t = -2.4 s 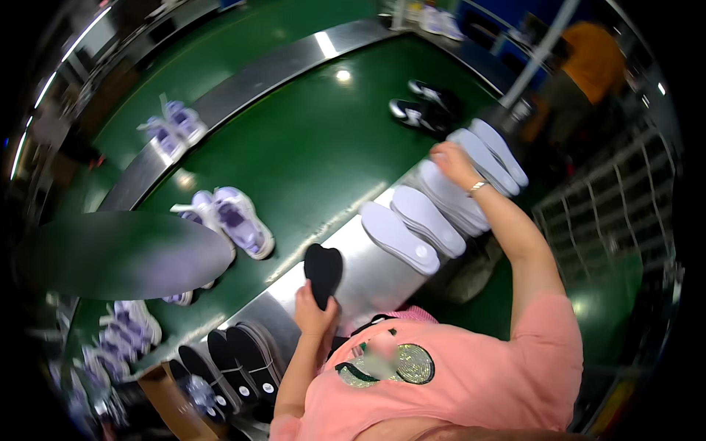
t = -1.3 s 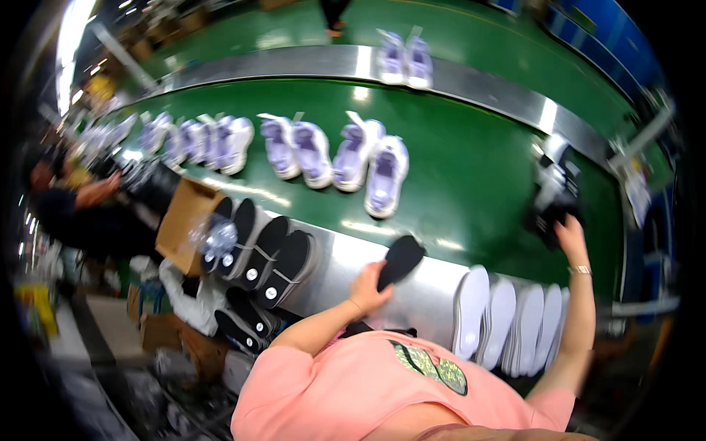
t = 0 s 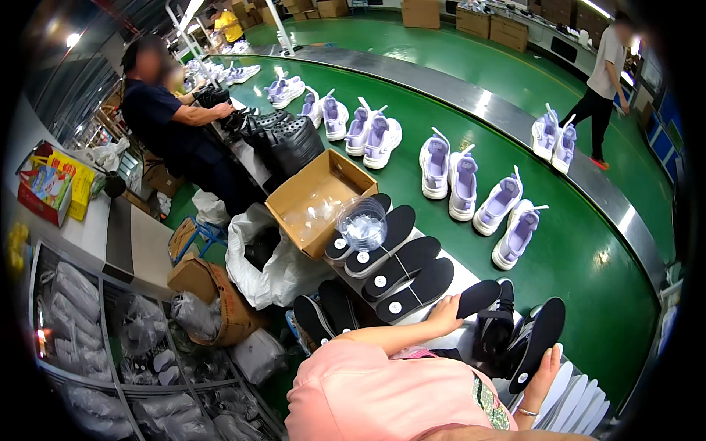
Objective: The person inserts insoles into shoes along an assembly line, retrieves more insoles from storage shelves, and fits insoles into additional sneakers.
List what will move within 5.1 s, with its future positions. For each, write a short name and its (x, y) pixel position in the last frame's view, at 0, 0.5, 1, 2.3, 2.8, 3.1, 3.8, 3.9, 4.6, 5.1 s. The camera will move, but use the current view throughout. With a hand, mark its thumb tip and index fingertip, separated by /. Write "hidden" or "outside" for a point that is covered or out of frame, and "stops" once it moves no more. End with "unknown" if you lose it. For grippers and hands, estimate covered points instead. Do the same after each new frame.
black insole: (537, 343) (519, 316) (527, 340) (527, 372) (526, 373) (526, 373) (524, 375) (525, 374) hidden hidden
black sneaker with strap: (521, 340) (521, 340) (521, 340) (521, 356) (522, 354) (523, 357) (527, 360) stops
left hand: (462, 321)/(459, 293) (515, 324)/(520, 325) (526, 359)/(532, 349) (541, 334)/(535, 330) (542, 335)/(534, 335) (542, 336)/(535, 336) (542, 338)/(535, 336) (541, 339)/(534, 336) (538, 348)/(530, 345) (537, 348)/(530, 346)
right hand: (552, 351)/(553, 342) (511, 344)/(534, 334) (506, 370)/(512, 372) (515, 397)/(522, 396) (515, 374)/(514, 375) (515, 373)/(513, 375) (512, 395)/(515, 391) (515, 391)/(517, 387) (514, 385)/(512, 385) (515, 386)/(514, 385)

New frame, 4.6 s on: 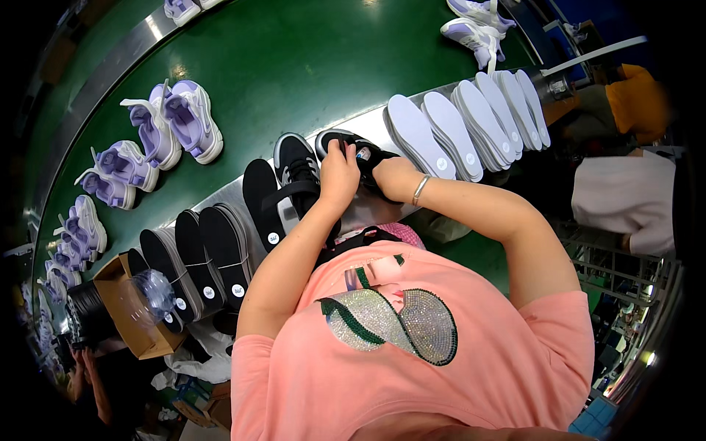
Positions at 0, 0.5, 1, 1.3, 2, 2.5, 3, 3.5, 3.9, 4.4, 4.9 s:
black insole: (263, 202) (263, 202) (263, 202) (263, 202) (263, 202) (263, 202) (263, 202) (263, 202) (290, 176) (225, 168) (377, 142)
black sneaker with strap: (365, 162) (368, 160) (375, 159) (379, 159) (387, 165) (392, 162) (411, 120) stops
black sneaker with strap: (298, 175) (298, 175) (298, 175) (298, 175) (298, 175) (298, 175) (298, 175) (298, 175) (298, 175) (298, 175) (332, 155)
left hand: (352, 144)/(343, 150) (354, 141)/(347, 148) (359, 137)/(351, 142) (361, 134)/(354, 139) (366, 129)/(361, 135) (370, 126)/(365, 134) (424, 148)/(407, 127) (142, 282)/(128, 290) (290, 185)/(271, 163) (227, 164)/(206, 160) (355, 184)/(348, 160)
right hand: (388, 184)/(388, 185) (392, 181)/(391, 181) (395, 179)/(399, 178) (414, 190)/(412, 184) (385, 145)/(383, 140) (390, 143)/(388, 140) (435, 144)/(434, 146) (413, 162)/(412, 143) (410, 151)/(405, 138) (366, 187)/(364, 179) (393, 178)/(400, 158)

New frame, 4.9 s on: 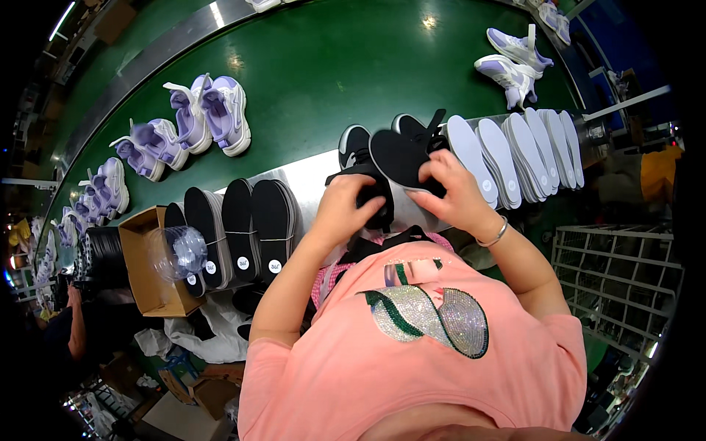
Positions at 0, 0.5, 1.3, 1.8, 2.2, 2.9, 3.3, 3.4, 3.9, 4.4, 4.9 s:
black insole: (405, 163) (417, 195) hidden hidden hidden hidden (390, 195) (390, 195) (390, 195) hidden hidden
black sneaker with strap: (420, 137) (420, 137) (420, 137) (420, 137) (420, 137) (420, 137) (420, 137) (420, 137) (420, 137) (423, 156) (337, 80)
black sneaker with strap: (362, 169) (381, 170) (384, 172) (389, 173) (392, 173) (405, 174) (390, 175) (390, 175) (390, 175) (382, 153) (299, 76)
clear plastic scrap: hidden hidden hidden hidden hidden hidden (421, 165) (428, 168) (161, 232) hidden hidden
left hand: (378, 201)/(375, 177) (388, 159)/(386, 156) (388, 148)/(384, 152) (386, 145)/(383, 151) (387, 146)/(383, 151) (393, 144)/(392, 151) (359, 130)/(361, 132) (393, 147)/(386, 133) (167, 231)/(152, 231) (410, 182)/(390, 142) (318, 89)/(297, 63)
right hand: (415, 202)/(425, 183) (428, 215)/(433, 210) (408, 197)/(407, 194) (406, 197)/(404, 196) (415, 197)/(414, 195) (402, 164)/(402, 174) (434, 169)/(433, 178) (442, 174)/(440, 182) (473, 171)/(473, 165) (420, 213)/(416, 203) (488, 134)/(489, 121)

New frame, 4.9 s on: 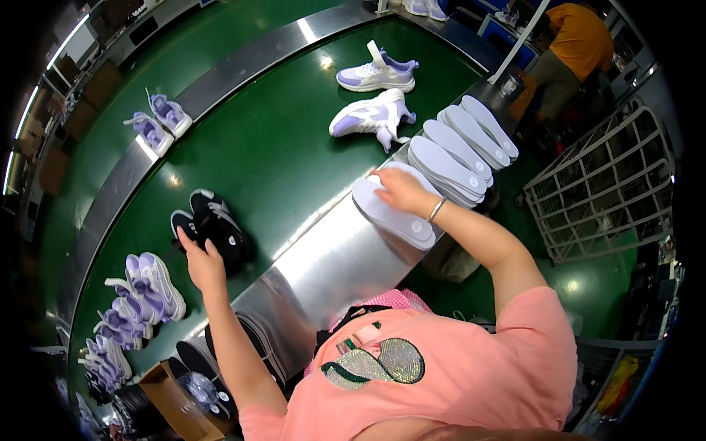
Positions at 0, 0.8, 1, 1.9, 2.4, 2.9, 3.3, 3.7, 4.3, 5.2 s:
white and purple sneaker: (372, 118) (372, 103) (364, 106) (300, 296) hidden hidden hidden hidden hidden hidden
white and purple sneaker: (377, 75) (377, 70) (369, 75) (328, 259) (334, 268) stops
left hand: (213, 241)/(185, 228) (296, 281)/(282, 269) (294, 281)/(279, 271) (316, 302)/(289, 292) (419, 280)/(398, 259) (514, 317)/(507, 299) (517, 338)/(514, 326) (508, 348)/(504, 339) unknown
right hand: (382, 190)/(377, 176) (395, 87)/(393, 82) (389, 88)/(389, 87) (355, 302)/(357, 296) (471, 366)/(465, 373) (492, 405)/(483, 406) (489, 409)/(482, 408) (487, 420)/(479, 418) unknown

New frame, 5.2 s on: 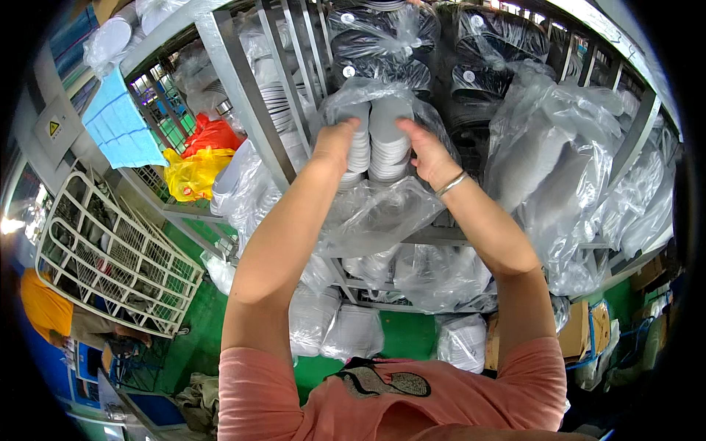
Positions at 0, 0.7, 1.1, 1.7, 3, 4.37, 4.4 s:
stack of white insoles: (353, 130) (352, 130) (340, 285) outside outside stops
stack of white insoles: (390, 128) (400, 124) (412, 265) (209, 403) hidden hidden hidden
left hand: (358, 115)/(356, 121) (347, 113)/(352, 115) (334, 360)/(345, 299) outside outside outside outside
right hand: (397, 119)/(392, 119) (422, 110)/(414, 108) (448, 308)/(437, 271) (244, 384)/(235, 377) outside outside outside

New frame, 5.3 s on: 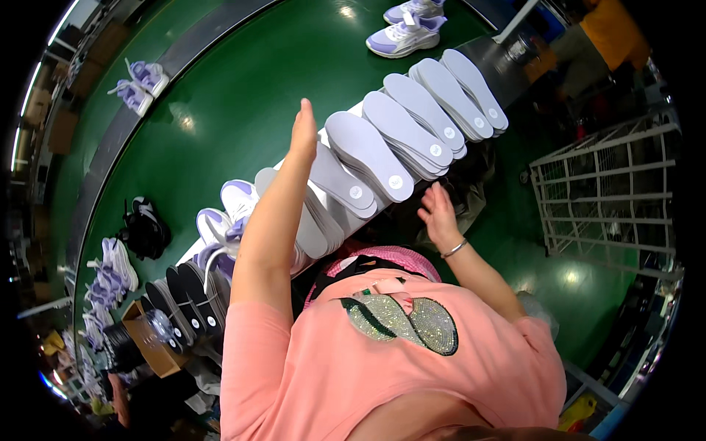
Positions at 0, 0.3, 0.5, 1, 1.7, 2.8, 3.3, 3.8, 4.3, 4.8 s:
white and purple sneaker: (218, 243) (218, 243) (218, 243) (218, 243) (218, 243) (218, 243) (218, 243) (218, 243) (218, 243) (228, 231)
white and purple sneaker: (242, 204) (242, 204) (242, 204) (242, 204) (242, 204) (242, 204) (242, 204) (242, 204) (242, 204) (234, 218)
stack of white insoles: (311, 224) (311, 224) (311, 224) (311, 224) (304, 210) (335, 175) (344, 170) (344, 165) (318, 182) (318, 182)
left hand: (305, 101)/(310, 108) (328, 88)/(346, 118) (325, 93)/(346, 121) (331, 139)/(322, 147) (297, 194)/(276, 184) (339, 191)/(336, 181) (353, 176)/(337, 191) (348, 176)/(328, 185) (203, 287)/(189, 280) (248, 232)/(228, 219)
right hand: (438, 182)/(432, 182) (429, 181)/(410, 178) (428, 180)/(410, 171) (396, 196)/(378, 197) (337, 218)/(341, 210) (362, 174)/(355, 162) (353, 173)/(354, 182) (367, 178)/(365, 176) (301, 258)/(291, 238) (294, 233)/(300, 215)

